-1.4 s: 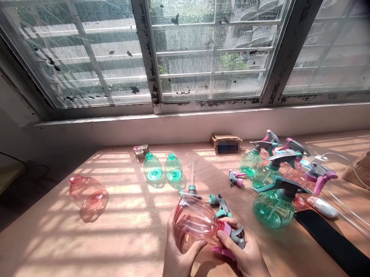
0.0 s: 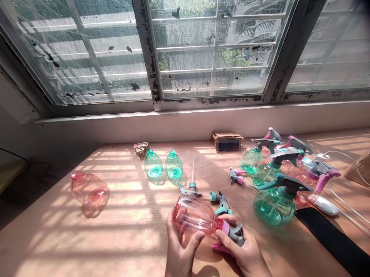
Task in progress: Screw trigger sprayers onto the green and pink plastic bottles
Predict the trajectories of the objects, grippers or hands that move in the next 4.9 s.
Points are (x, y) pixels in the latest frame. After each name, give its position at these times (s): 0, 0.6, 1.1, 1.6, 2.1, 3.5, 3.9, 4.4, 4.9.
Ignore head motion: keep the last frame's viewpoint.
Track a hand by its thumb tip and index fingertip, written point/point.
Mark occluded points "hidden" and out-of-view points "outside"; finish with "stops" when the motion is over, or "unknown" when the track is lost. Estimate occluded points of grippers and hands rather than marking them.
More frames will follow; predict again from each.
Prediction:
left hand: (198, 226)/(177, 207) (201, 228)/(171, 204) (198, 225)/(175, 202) (196, 225)/(175, 204) (200, 227)/(173, 204) (196, 223)/(176, 205) (201, 228)/(175, 204) (198, 224)/(178, 203) (190, 220)/(171, 202)

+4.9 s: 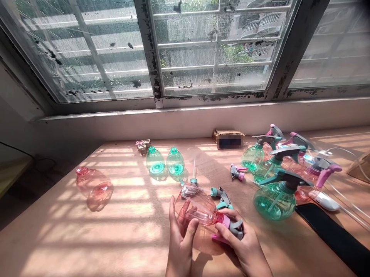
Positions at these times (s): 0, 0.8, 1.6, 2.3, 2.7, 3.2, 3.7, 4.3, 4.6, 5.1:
left hand: (191, 213)/(173, 197) (195, 215)/(179, 198) (195, 214)/(177, 195) (197, 214)/(178, 196) (190, 212)/(173, 198) (192, 213)/(176, 198) (191, 212)/(175, 198) (189, 211)/(176, 196) (199, 218)/(180, 197) (191, 217)/(176, 198)
right hand: (217, 221)/(220, 215) (222, 218)/(223, 215) (220, 220)/(221, 214) (220, 220)/(222, 215) (216, 223)/(218, 215) (221, 220)/(222, 214) (220, 221)/(222, 215) (217, 224)/(218, 214) (224, 218)/(226, 212) (217, 224)/(220, 215)

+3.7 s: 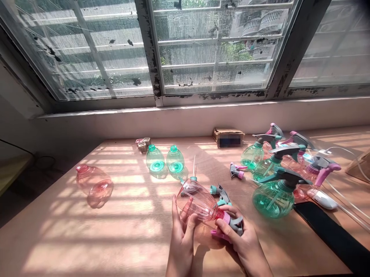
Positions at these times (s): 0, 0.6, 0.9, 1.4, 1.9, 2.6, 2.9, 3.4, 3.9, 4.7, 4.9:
left hand: (190, 210)/(174, 196) (188, 208)/(175, 194) (198, 216)/(179, 195) (190, 214)/(175, 196) (192, 211)/(178, 194) (194, 212)/(180, 194) (197, 216)/(173, 197) (194, 212)/(180, 194) (189, 210)/(173, 197) (196, 214)/(178, 196) (192, 212)/(175, 197)

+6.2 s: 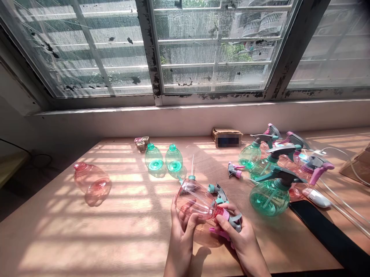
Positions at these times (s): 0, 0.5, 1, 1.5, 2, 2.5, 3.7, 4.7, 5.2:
right hand: (217, 214)/(220, 210) (218, 212)/(220, 209) (218, 213)/(220, 209) (218, 212)/(219, 209) (218, 213)/(220, 209) (218, 213)/(219, 209) (219, 212)/(218, 210) (216, 213)/(217, 209) (215, 216)/(217, 217)

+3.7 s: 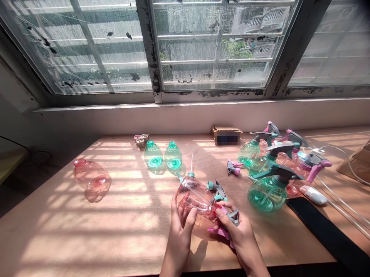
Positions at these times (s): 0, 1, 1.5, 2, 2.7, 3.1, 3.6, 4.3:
left hand: (192, 205)/(179, 189) (191, 203)/(177, 192) (185, 202)/(178, 196) (194, 206)/(180, 191) (193, 205)/(180, 189) (193, 207)/(180, 190) (194, 206)/(180, 190) (194, 204)/(180, 189)
right hand: (216, 208)/(216, 206) (214, 209)/(215, 205) (213, 212)/(215, 213) (227, 203)/(217, 206) (222, 203)/(216, 207) stops

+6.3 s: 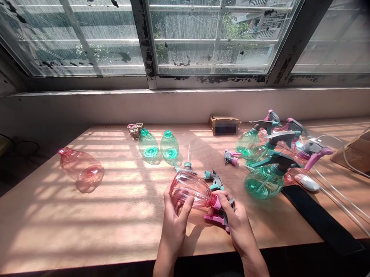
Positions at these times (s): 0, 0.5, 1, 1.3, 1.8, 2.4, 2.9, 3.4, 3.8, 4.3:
left hand: (190, 193)/(178, 180) (190, 193)/(178, 180) (190, 193)/(177, 179) (190, 194)/(178, 179) (190, 194)/(178, 179) (189, 193)/(178, 180) (193, 198)/(178, 180) (191, 198)/(173, 184) (194, 197)/(172, 183) (195, 199)/(175, 179)
right hand: (218, 192)/(212, 197) (218, 192)/(212, 197) (219, 192)/(212, 198) (218, 192)/(212, 197) (218, 192)/(212, 197) (219, 191)/(212, 197) (220, 192)/(214, 198) (214, 198)/(214, 195) (207, 206)/(212, 199) (210, 201)/(214, 198)

